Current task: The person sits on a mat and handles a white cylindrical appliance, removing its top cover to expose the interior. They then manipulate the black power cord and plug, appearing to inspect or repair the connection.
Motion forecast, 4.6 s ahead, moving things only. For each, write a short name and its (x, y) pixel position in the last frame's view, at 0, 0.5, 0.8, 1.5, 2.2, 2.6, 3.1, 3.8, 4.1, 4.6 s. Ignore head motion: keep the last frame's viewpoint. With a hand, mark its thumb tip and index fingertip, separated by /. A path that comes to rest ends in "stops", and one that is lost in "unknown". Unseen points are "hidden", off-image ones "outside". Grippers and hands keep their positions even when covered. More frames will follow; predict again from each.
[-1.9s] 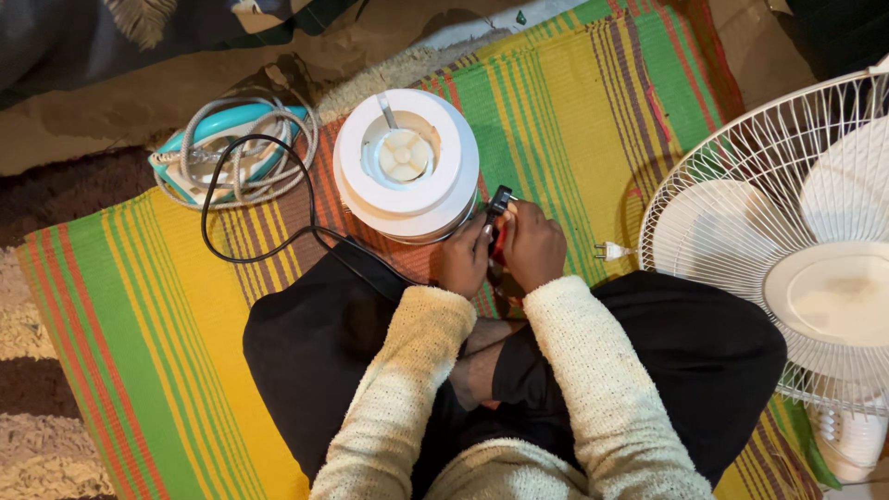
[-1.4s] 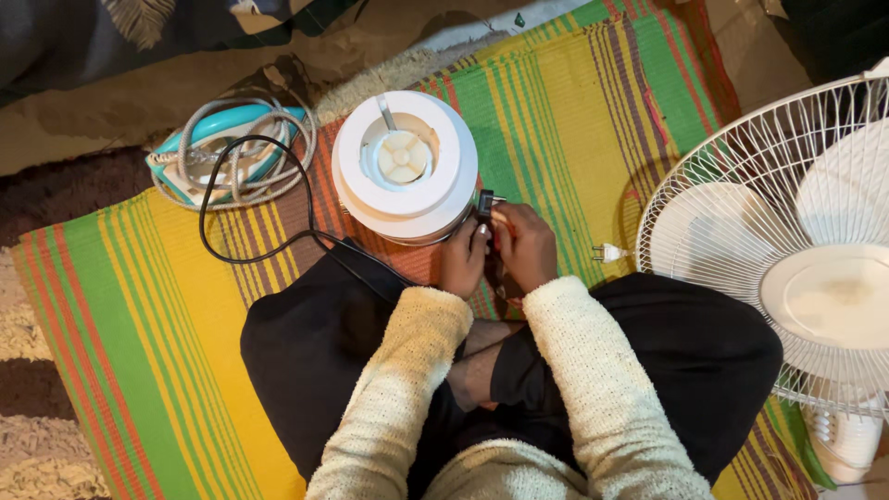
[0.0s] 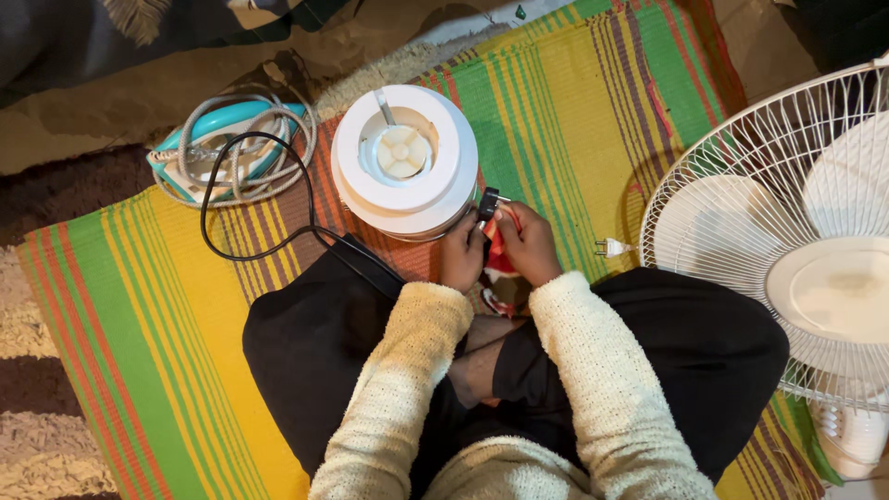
black power plug with cord: (489, 203) (493, 205) (492, 205) (492, 200) (504, 228) (504, 225) (515, 234) (530, 358) (549, 442) (535, 490)
red patterned cloth: (500, 261) (502, 266) (506, 260) (499, 265) (532, 276) (571, 301) (496, 249) (551, 382) (578, 477) outside
left hand: (477, 228)/(480, 207) (484, 231)/(487, 218) (482, 229)/(482, 216) (484, 227)/(486, 215) (494, 262)/(499, 263) (498, 258)/(514, 257) (502, 261)/(515, 269) (524, 382)/(530, 357) (533, 457)/(541, 429) outside/(538, 481)
right hand: (499, 214)/(497, 215) (512, 226)/(508, 211) (527, 230)/(530, 209) (503, 215)/(507, 212) (529, 260)/(536, 256) (586, 250)/(571, 219) (543, 255)/(552, 244) (558, 359)/(570, 340) (592, 453)/(601, 437) outside

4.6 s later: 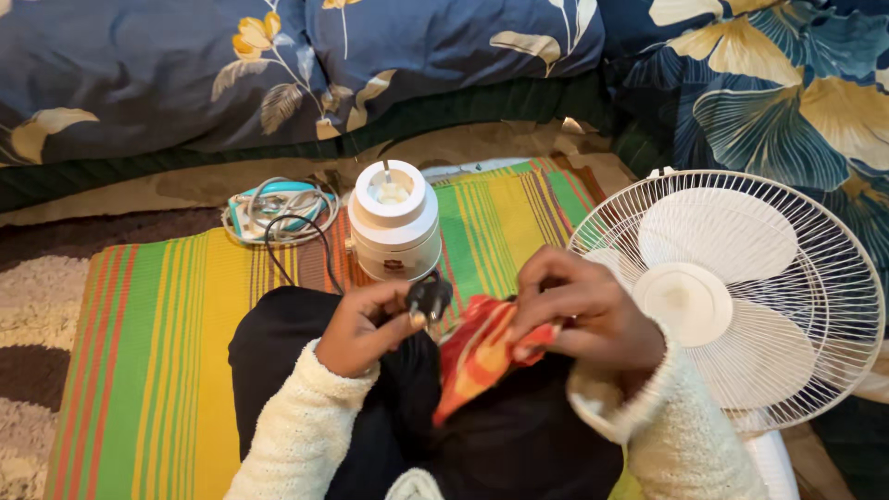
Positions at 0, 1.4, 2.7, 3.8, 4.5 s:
black power plug with cord: (429, 296) (451, 226) (456, 231) (460, 239) (461, 247)
red patterned cloth: (482, 347) (470, 202) (473, 208) (482, 219) (483, 224)
left hand: (421, 319)/(433, 300) (445, 232)/(457, 238) (448, 237)/(452, 246) (453, 244)/(464, 250) (455, 250)/(468, 254)
right hand: (525, 343)/(521, 329) (463, 194)/(463, 190) (472, 208)/(470, 199) (480, 219)/(485, 210) (481, 222)/(487, 215)

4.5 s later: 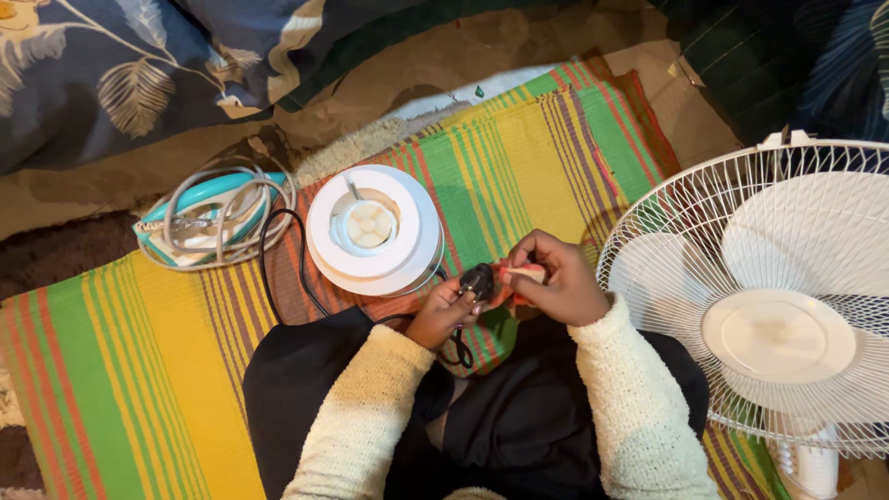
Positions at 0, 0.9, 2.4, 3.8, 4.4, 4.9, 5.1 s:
red patterned cloth: (511, 282) (504, 289) (504, 270) (501, 271) (505, 267) (546, 262) (542, 262)
left hand: (471, 292)/(488, 286) (465, 289)/(481, 285) (462, 289)/(476, 291) (464, 291)/(472, 294) (472, 290)/(468, 267) stops
right hand: (508, 279)/(515, 267) (499, 292)/(504, 284) (496, 266)/(500, 257) (489, 278)/(493, 269) (489, 268)/(494, 264) (481, 275)/(481, 268) (479, 278)/(479, 275)

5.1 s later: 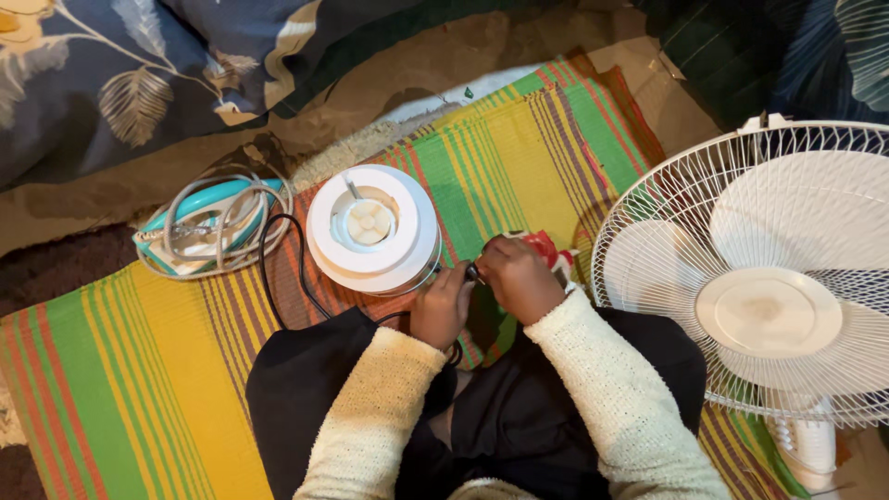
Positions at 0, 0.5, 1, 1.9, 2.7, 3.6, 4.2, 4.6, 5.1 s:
black power plug with cord: (471, 272) (475, 266) (477, 263) (479, 279) (454, 262) (463, 249) (470, 261) (475, 263) (484, 272)
red patterned cloth: (543, 250) (497, 271) (541, 249) (486, 254) (494, 250) (477, 268) (488, 279) (511, 248) (490, 250)
left hand: (470, 283)/(467, 262) (468, 283)/(464, 262) (467, 282)/(463, 259) (480, 295)/(472, 269) (456, 287)/(447, 259) (462, 277)/(469, 257) (463, 286)/(474, 264) (463, 291)/(474, 269) (473, 294)/(485, 272)
right hand: (483, 269)/(482, 266) (490, 272)/(500, 263) (495, 280)/(500, 273) (485, 260)/(484, 252) (487, 295)/(477, 293) (479, 254)/(473, 246) (493, 270)/(475, 262) (525, 249)/(506, 236) (505, 257)/(486, 241)

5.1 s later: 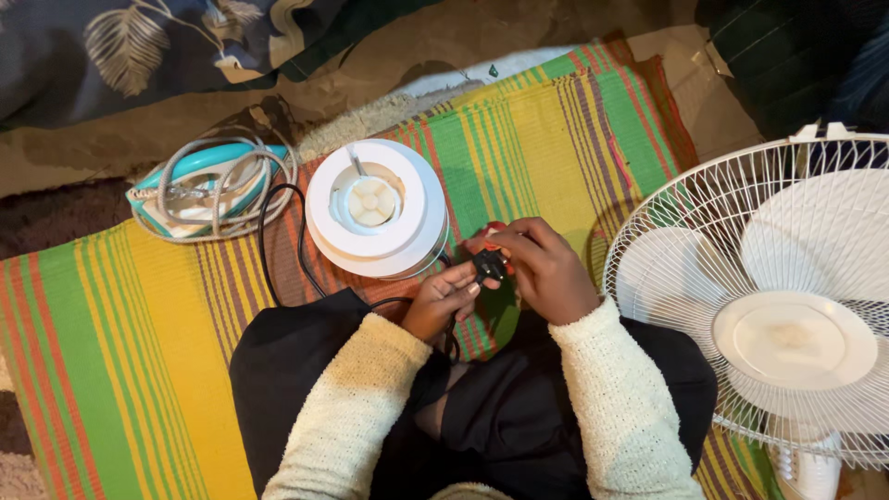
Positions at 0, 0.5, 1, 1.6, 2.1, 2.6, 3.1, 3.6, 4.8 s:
black power plug with cord: (488, 264) (483, 259) (483, 260) (481, 258) (479, 252) (480, 247) (480, 250) (475, 247) (476, 241)
red patterned cloth: (497, 243) (498, 251) (498, 249) (499, 253) (503, 255) (500, 253) (561, 258) hidden (493, 283)
left hand: (475, 286)/(490, 263) (473, 285)/(487, 260) (472, 284)/(487, 260) (473, 285)/(487, 258) (472, 280)/(482, 251) (474, 278)/(478, 247) (478, 284)/(473, 245) stops
right hand: (512, 252)/(494, 234) (509, 255)/(496, 236) (509, 255)/(495, 235) (504, 258)/(501, 245) (505, 260)/(496, 239) (508, 247)/(506, 234) (498, 257)/(490, 248) (495, 264)/(482, 252) (496, 261)/(497, 253)

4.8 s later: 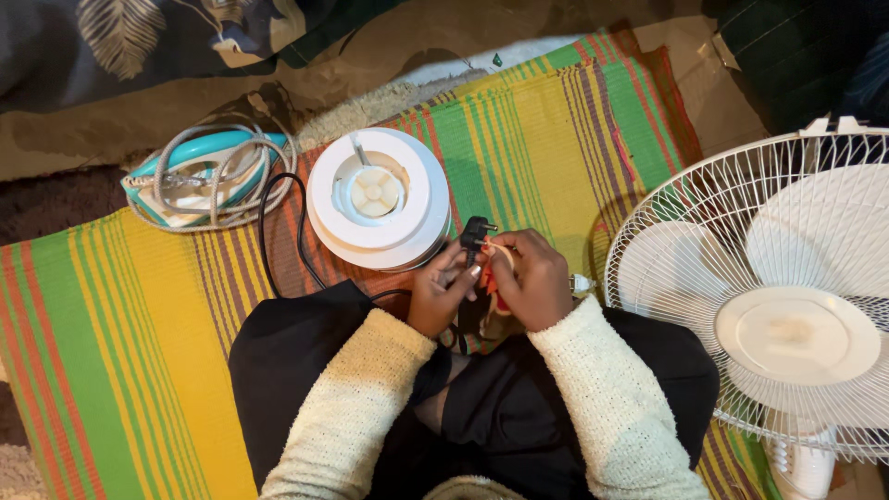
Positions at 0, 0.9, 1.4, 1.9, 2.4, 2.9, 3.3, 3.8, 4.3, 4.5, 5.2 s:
black power plug with cord: (475, 232) (470, 225) (474, 228) (479, 226) (484, 233) (489, 242) (479, 241) (468, 256) (471, 259) (468, 277) (485, 279)
red patterned cloth: (493, 275) (483, 270) (486, 285) (491, 267) (512, 295) (506, 272) (497, 291) (494, 291) (496, 252) (497, 243) (555, 245)
left hand: (475, 271)/(470, 234) (468, 273)/(462, 232) (470, 279)/(459, 236) (483, 289)/(469, 230) (484, 291)/(471, 233) (480, 288)/(476, 239) (474, 286)/(462, 234) (470, 275)/(465, 248) (480, 282)/(464, 241) (486, 282)/(483, 257) (500, 300)/(501, 290)
right hand: (496, 252)/(498, 244) (488, 264)/(482, 245) (494, 280)/(480, 271) (499, 260)/(487, 248) (513, 270)/(506, 262) (475, 261)/(502, 229) (480, 259)/(487, 230) (488, 269)/(502, 222) (497, 265)/(496, 254) (486, 263)/(483, 251) (496, 240)/(505, 236)

